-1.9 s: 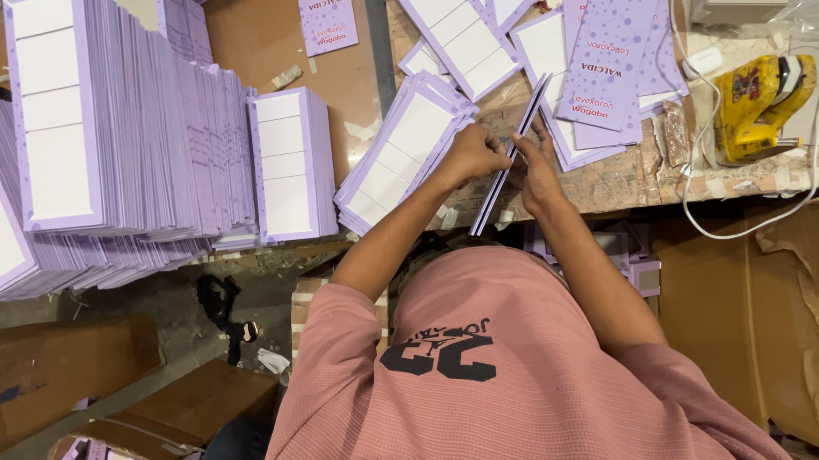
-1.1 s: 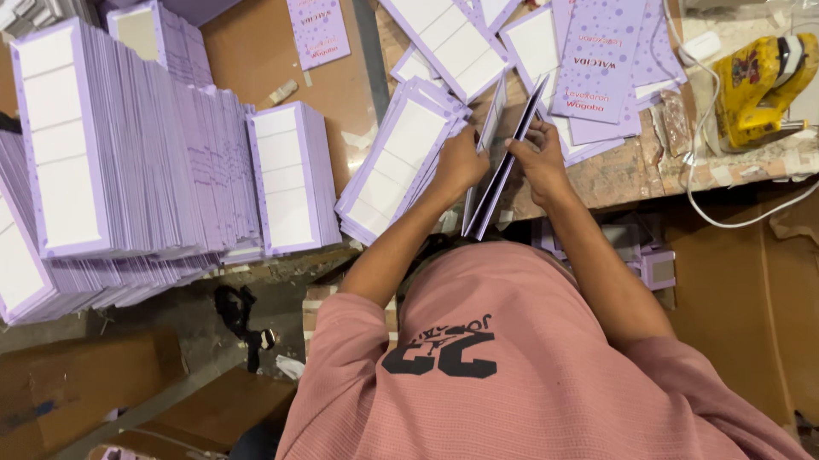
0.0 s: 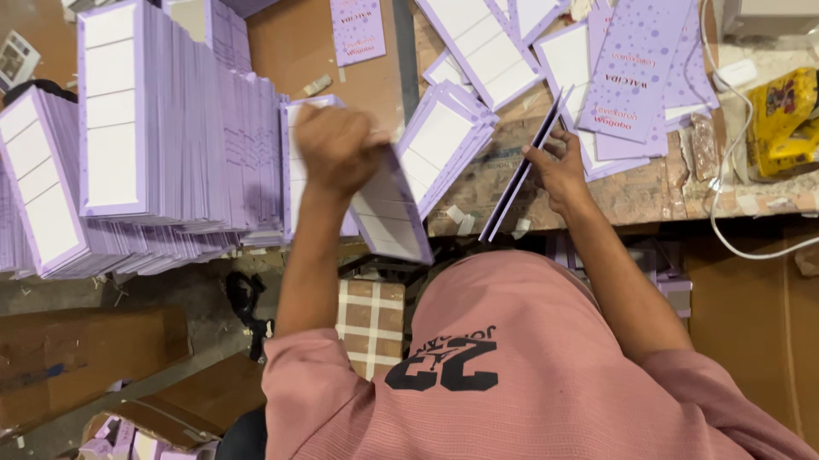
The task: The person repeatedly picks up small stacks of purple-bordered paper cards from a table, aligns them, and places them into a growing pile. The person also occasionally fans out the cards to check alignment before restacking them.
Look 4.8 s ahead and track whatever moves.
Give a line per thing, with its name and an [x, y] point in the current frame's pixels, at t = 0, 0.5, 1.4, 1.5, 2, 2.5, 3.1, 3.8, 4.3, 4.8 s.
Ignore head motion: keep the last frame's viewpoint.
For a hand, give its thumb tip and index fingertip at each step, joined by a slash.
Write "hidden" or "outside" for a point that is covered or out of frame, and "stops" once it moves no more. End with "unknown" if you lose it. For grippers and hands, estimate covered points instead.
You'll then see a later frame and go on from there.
purple-bordered card with grey panel: [388, 204] [418, 168] [418, 167] [415, 170] [426, 172] stops
left hand: [393, 131]/[363, 141] [515, 130]/[509, 112] [417, 203]/[406, 168] [426, 209]/[405, 180] [515, 202]/[516, 183] [511, 203]/[513, 192] [509, 202]/[509, 194] [517, 199]/[510, 184] [520, 198]/[513, 186] [521, 193]/[512, 182]
right hand: [526, 150]/[553, 134] [526, 148]/[552, 140] [532, 160]/[543, 139] [531, 158]/[541, 134] [533, 158]/[553, 128] [530, 163]/[557, 129] [528, 159]/[553, 129] [536, 152]/[550, 138] [556, 137]/[581, 111] [566, 113]/[568, 95]

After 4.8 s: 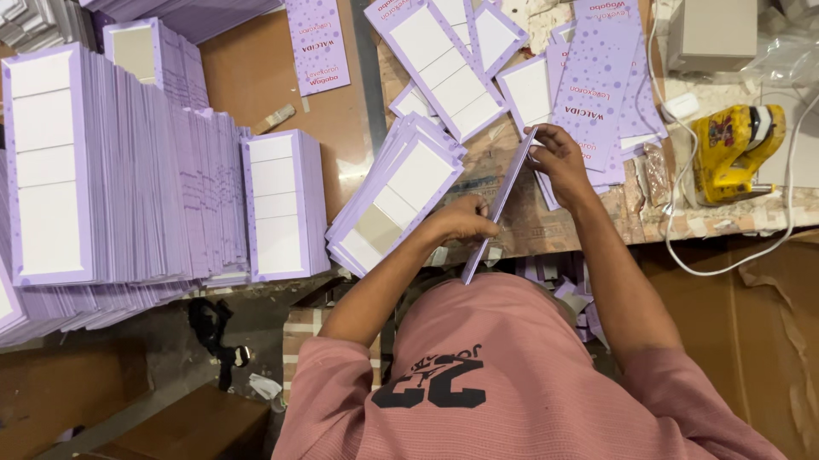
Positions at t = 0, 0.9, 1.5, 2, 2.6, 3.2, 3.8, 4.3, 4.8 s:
stack of purple-bordered white cards: [397, 193] [397, 193] [397, 193] [406, 199] [405, 191] [443, 183] [473, 177] [441, 214] [474, 245]
thin bunch of purple cards: [500, 204] [515, 217] [523, 186] hidden hidden hidden hidden hidden hidden
purple-bordered white card: hidden [495, 177] [390, 188] [401, 201] hidden hidden hidden hidden hidden
left hand: [494, 231]/[484, 220] [470, 224]/[466, 209] [371, 213]/[354, 176] [395, 193]/[366, 173] [400, 209]/[369, 168] [423, 224]/[401, 182] [447, 222]/[421, 194] [431, 222]/[427, 209] [440, 255]/[426, 227]
right hand: [532, 150]/[533, 131] [517, 212]/[530, 177] [539, 186]/[544, 169] [414, 229]/[424, 217] [394, 214]/[406, 187] [429, 223]/[438, 194] [447, 222]/[456, 195] [481, 232]/[490, 217] [457, 240]/[458, 219]

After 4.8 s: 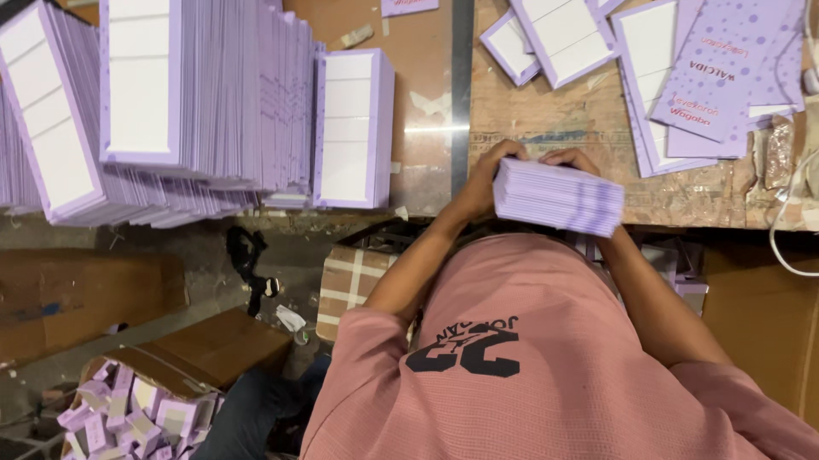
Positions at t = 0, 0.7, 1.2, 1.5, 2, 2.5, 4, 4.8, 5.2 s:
stack of purple-bordered white cards: [557, 197] [425, 153] [355, 206] [309, 273] [548, 172] [565, 125] [369, 167] stops
left hand: [529, 195]/[523, 161] [422, 216]/[405, 185] [374, 238]/[363, 210] [384, 266]/[355, 234] [517, 195]/[503, 142] [522, 170]/[506, 124] [349, 211]/[355, 236] [428, 285]/[425, 283] [440, 289]/[437, 301]
right hand: [545, 185]/[548, 164] [462, 129]/[469, 102] [472, 184]/[514, 122] [476, 253]/[442, 169] [542, 179]/[548, 157] [534, 163]/[547, 133] [380, 136]/[409, 137] [572, 184]/[609, 168] [583, 174]/[606, 152]

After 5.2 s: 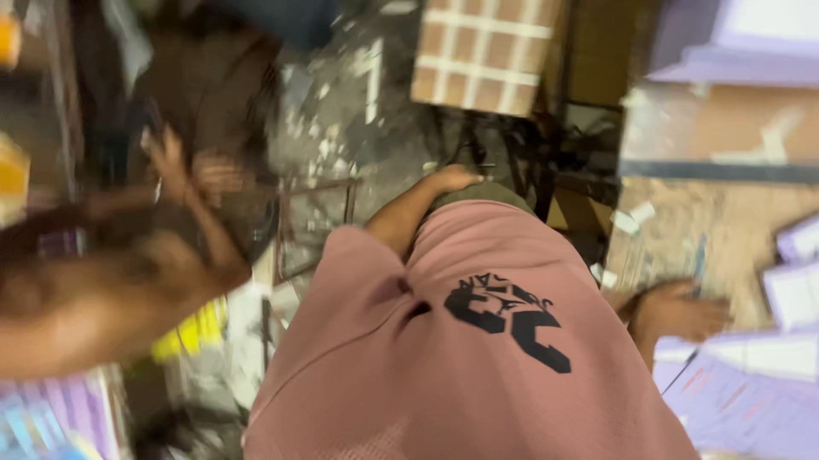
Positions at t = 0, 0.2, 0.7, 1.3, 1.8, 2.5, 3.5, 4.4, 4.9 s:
left hand: [488, 180]/[472, 182] [490, 196]/[476, 203] [496, 206]/[492, 192] [490, 207]/[478, 218] [462, 193]/[468, 217] [466, 191]/[462, 208] [560, 179]/[541, 179] [546, 153]/[540, 145] [534, 172]/[531, 149]
right hand: [689, 264]/[728, 277] [709, 268]/[762, 276] [706, 354]/[741, 364] [552, 281]/[535, 281] [547, 288]/[534, 288] [538, 280]/[530, 289] [570, 296]/[560, 305] [529, 274]/[517, 282] [499, 277]/[488, 285]

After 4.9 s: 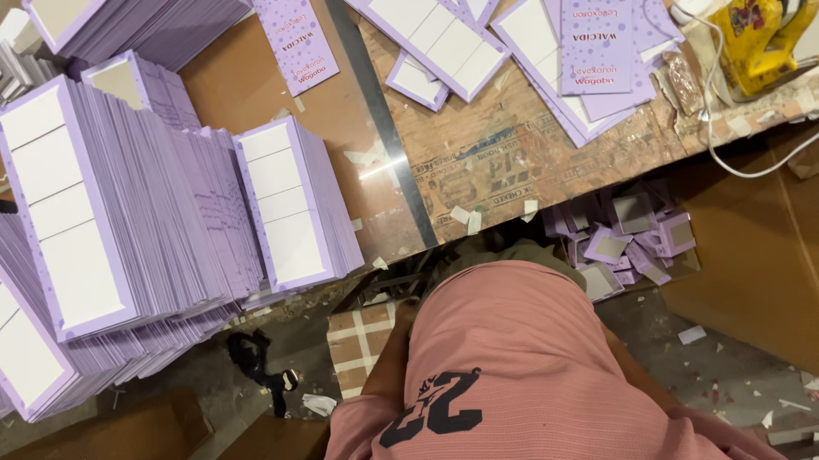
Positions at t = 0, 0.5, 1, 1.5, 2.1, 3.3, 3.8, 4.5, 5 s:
bunch of purple dotted printed cards: [591, 45] [591, 45] [591, 45] [566, 53] [562, 63] [530, 122] [538, 110] [548, 142] [529, 120]
purple-bordered panelled card: [433, 32] [433, 32] [433, 32] [433, 32] [433, 32] [433, 32] [433, 32] [433, 32] [383, 55]
left hand: [445, 289]/[428, 285] [426, 305]/[424, 310] [429, 294]/[428, 299] [536, 112]/[515, 118] [532, 79]/[519, 81] [567, 127]/[530, 124] [518, 135]/[494, 119] [529, 162]/[514, 142] [407, 84]/[371, 104]
right hand: [554, 314]/[565, 324] [562, 317]/[576, 325] [595, 73]/[629, 49] [579, 66]/[637, 2] [590, 40]/[595, 48] [574, 92]/[557, 110] [554, 138]/[568, 104] [525, 169]/[524, 148] [529, 150]/[529, 136]

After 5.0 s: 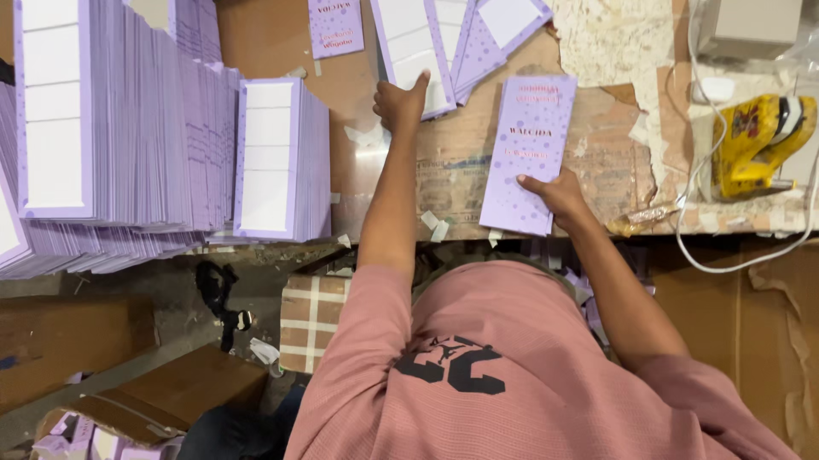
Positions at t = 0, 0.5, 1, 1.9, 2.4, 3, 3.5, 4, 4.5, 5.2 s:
bunch of purple dotted printed cards: [529, 153] [525, 148] [532, 105] stops
purple-bordered panelled card: [412, 45] [493, 72] [535, 135] [554, 123] stops
loose bunch of purple-bordered cards: [473, 36] [473, 36] [473, 36] outside outside [470, 13] [471, 36] [466, 56] [476, 68] [477, 73]
purple printed card with grey-panelled back: [335, 23] [335, 23] [335, 23] [335, 23] [335, 23] [335, 23] outside [449, 42] [455, 105] [452, 115]
left hand: [427, 80]/[388, 89] [491, 164]/[480, 138] [458, 83]/[428, 63] outside [470, 8]/outside [369, 11]/outside outside [435, 71]/[431, 52] [467, 121]/[421, 111] [408, 150]/[415, 144]
right hand: [520, 182]/[526, 168] [554, 145]/[533, 152] [537, 147]/[547, 145] outside/[498, 3] [483, 5]/outside [467, 55]/[485, 38] [467, 67]/[479, 73] [488, 64]/[497, 53] [472, 100]/[481, 88] [449, 136]/[449, 116]

